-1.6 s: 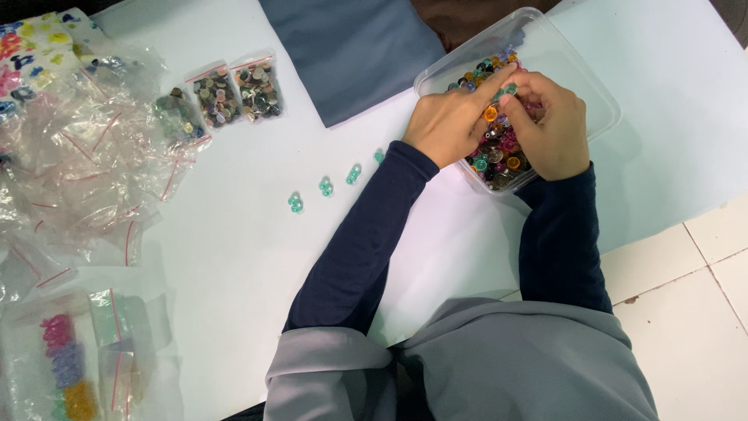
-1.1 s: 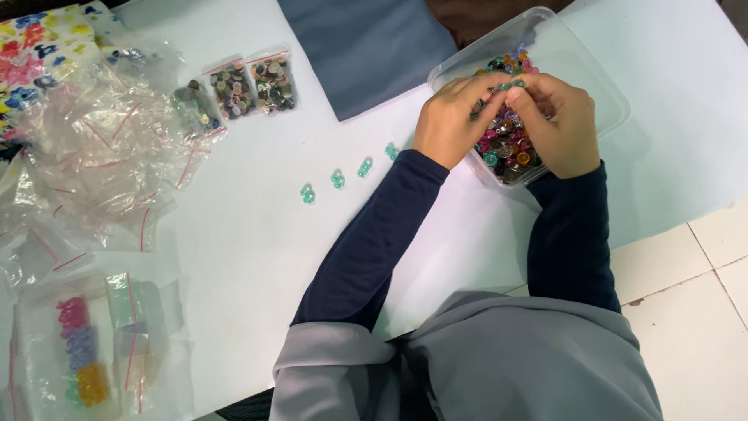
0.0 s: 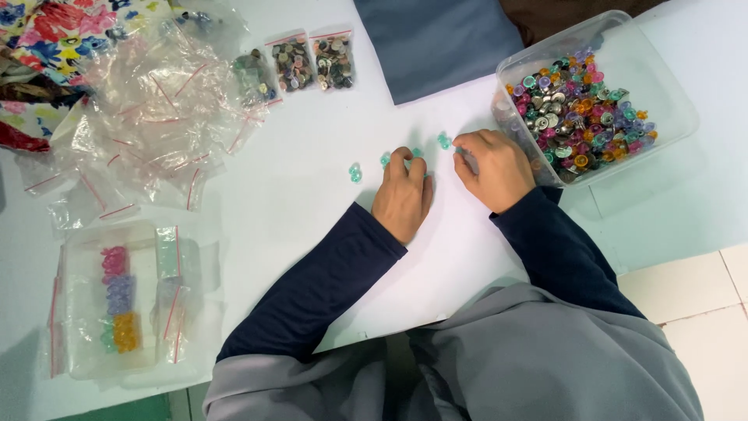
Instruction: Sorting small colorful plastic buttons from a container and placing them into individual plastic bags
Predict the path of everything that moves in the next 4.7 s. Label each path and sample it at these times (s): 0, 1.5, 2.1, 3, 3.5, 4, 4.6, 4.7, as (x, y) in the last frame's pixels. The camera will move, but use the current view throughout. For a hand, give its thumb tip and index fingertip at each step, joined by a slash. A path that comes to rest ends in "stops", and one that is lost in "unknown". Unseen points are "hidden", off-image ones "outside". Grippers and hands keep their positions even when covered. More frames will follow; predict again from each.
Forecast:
small cluster of teal buttons: hidden hidden hidden hidden hidden hidden (548, 133) (562, 124)
left hand: (423, 176)/(418, 173) (417, 173)/(422, 138) (420, 175)/(429, 147) (418, 173)/(422, 145) (464, 192)/(474, 144) (534, 143)/(529, 126) (529, 134)/(529, 123) (538, 120)/(538, 115)
right hand: (456, 155)/(456, 144) (454, 159)/(449, 139) (451, 157)/(436, 133) (451, 159)/(439, 131) (557, 134)/(532, 109) (537, 170)/(539, 133) (535, 145)/(544, 142) (549, 136)/(545, 118)

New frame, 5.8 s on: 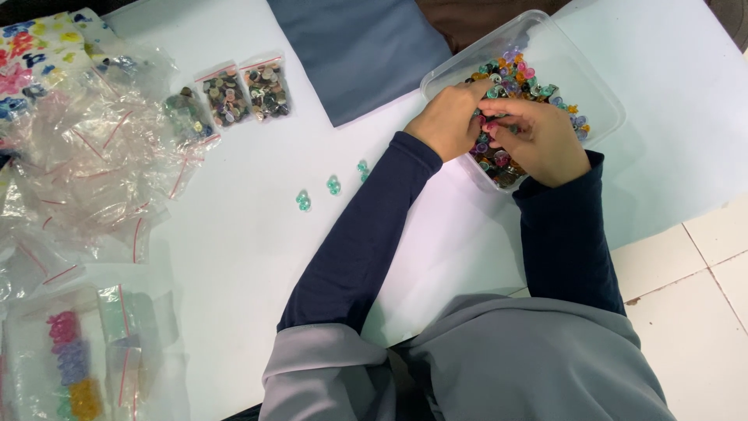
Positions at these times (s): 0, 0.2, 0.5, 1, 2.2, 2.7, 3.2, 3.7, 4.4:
small cluster of teal buttons: hidden hidden (512, 130) (520, 125) (401, 171) (321, 217) (265, 227) hidden hidden
left hand: (468, 117)/(489, 103) (469, 116)/(493, 88) (467, 117)/(491, 94) (483, 113)/(497, 72) (372, 207)/(368, 199) (282, 235)/(273, 229) (274, 232)/(255, 215) (203, 228)/(189, 214) (207, 215)/(184, 197)
right hand: (493, 130)/(479, 106) (492, 131)/(478, 106) (494, 133)/(477, 107) (490, 123)/(483, 100) (396, 176)/(398, 167) (321, 217)/(318, 210) (271, 227)/(251, 214) (232, 211)/(210, 205) (213, 204)/(199, 189)

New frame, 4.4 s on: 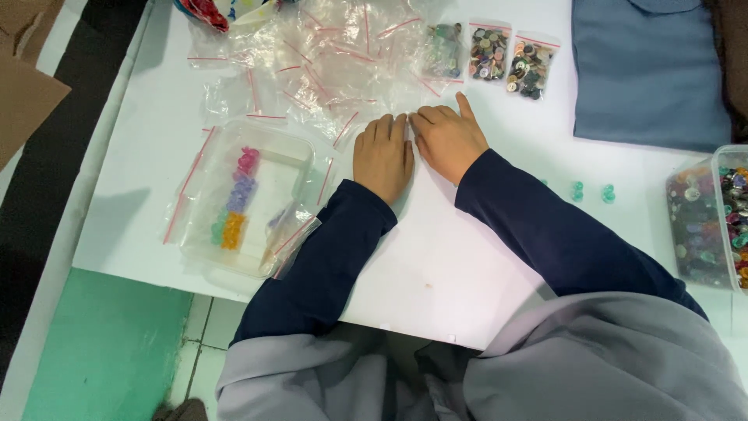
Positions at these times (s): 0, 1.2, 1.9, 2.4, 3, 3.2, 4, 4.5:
small clear zip bag with red seal: hidden (469, 175) (467, 182) (460, 183) (441, 162) (448, 173) (467, 189) (463, 184)
left hand: (408, 143)/(403, 117) (457, 171)/(460, 164) (465, 174)/(463, 164) (455, 156)/(482, 167) (424, 131)/(455, 143) (433, 137)/(464, 155) (458, 165)/(485, 180) (452, 157)/(480, 162)
right hand: (419, 137)/(413, 118) (490, 177)/(490, 166) (489, 190)/(488, 182) (490, 187)/(486, 183) (471, 191)/(454, 189) (480, 180)/(469, 180) (503, 166)/(488, 154) (517, 155)/(509, 143)

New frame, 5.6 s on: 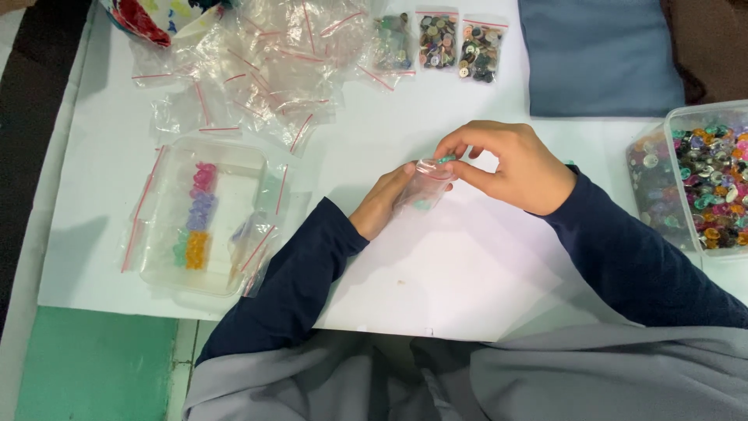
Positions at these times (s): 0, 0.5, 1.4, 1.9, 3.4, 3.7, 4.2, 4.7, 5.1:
small clear zip bag with red seal: (425, 187) (432, 178) (498, 161) (506, 171) (498, 176) (497, 167) (498, 175) (492, 148) (504, 130)
small cluster of teal buttons: hidden hidden (542, 134) (519, 148) hidden hidden hidden hidden hidden
left hand: (414, 165)/(445, 165) (415, 148)/(451, 153) (487, 134)/(521, 141) (502, 142)/(532, 158) (490, 140)/(525, 154) (480, 128)/(520, 143) (492, 140)/(521, 155) (466, 113)/(493, 127) (495, 147)/(488, 114)
right hand: (452, 162)/(440, 154) (483, 146)/(471, 137) (545, 141)/(538, 130) (530, 149)/(517, 141) (560, 147)/(559, 131) (560, 172)/(558, 166) (526, 154)/(524, 147) (518, 150)/(518, 129) (499, 144)/(499, 143)

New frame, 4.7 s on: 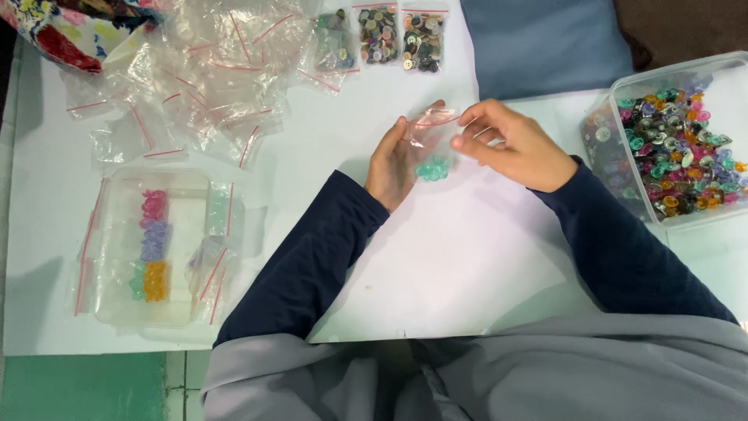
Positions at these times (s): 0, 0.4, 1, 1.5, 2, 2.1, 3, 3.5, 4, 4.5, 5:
small clear zip bag with red seal: (434, 145) (451, 123) (453, 121) (457, 119) (462, 117) (466, 116) (473, 120) (479, 120) (476, 132) (481, 132) (485, 134)
left hand: (403, 113)/(432, 123) (442, 142)/(433, 108) (440, 147)/(433, 121) (444, 159)/(445, 128) (449, 160)/(444, 132) (450, 157)/(445, 133) (445, 143)/(445, 140) (447, 150)/(448, 143) (447, 169)/(444, 144) (449, 166)/(444, 145) (447, 162)/(450, 149)
right hand: (463, 144)/(462, 122) (447, 138)/(448, 137) (448, 146)/(448, 134) (456, 144)/(455, 132) (449, 144)/(457, 132) (454, 141)/(461, 133) (460, 141)/(468, 121) (458, 139)/(466, 115) (452, 149)/(455, 128) stops

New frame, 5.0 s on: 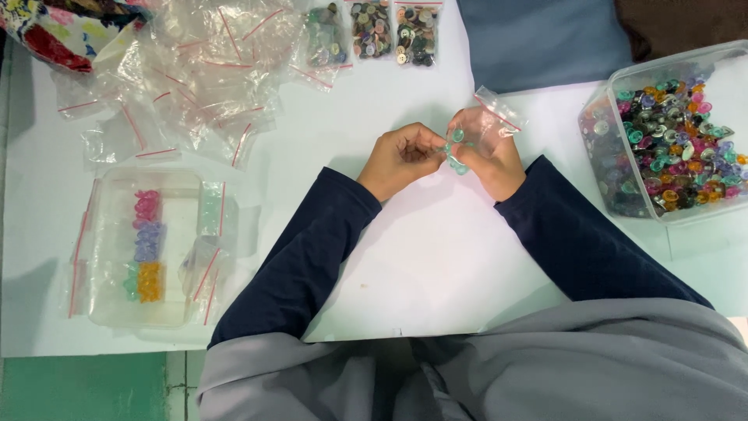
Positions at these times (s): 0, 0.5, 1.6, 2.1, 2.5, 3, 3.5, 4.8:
small clear zip bag with red seal: (480, 131) (478, 135) (472, 128) (470, 126) (469, 121) (454, 121) (447, 118) (435, 119)
left hand: (442, 160)/(445, 147) (448, 163)/(449, 140) (437, 152)/(440, 147) (435, 149)/(435, 148) (436, 141)/(440, 128) (435, 136)/(438, 132) (449, 160)/(441, 148) (441, 158)/(437, 141)
right hand: (451, 147)/(453, 126) (455, 148)/(451, 128) (440, 136)/(444, 128) (444, 142)/(471, 97) (466, 129)/(460, 114) (459, 129)/(454, 129) (458, 130)/(455, 129) (452, 138)/(452, 135)

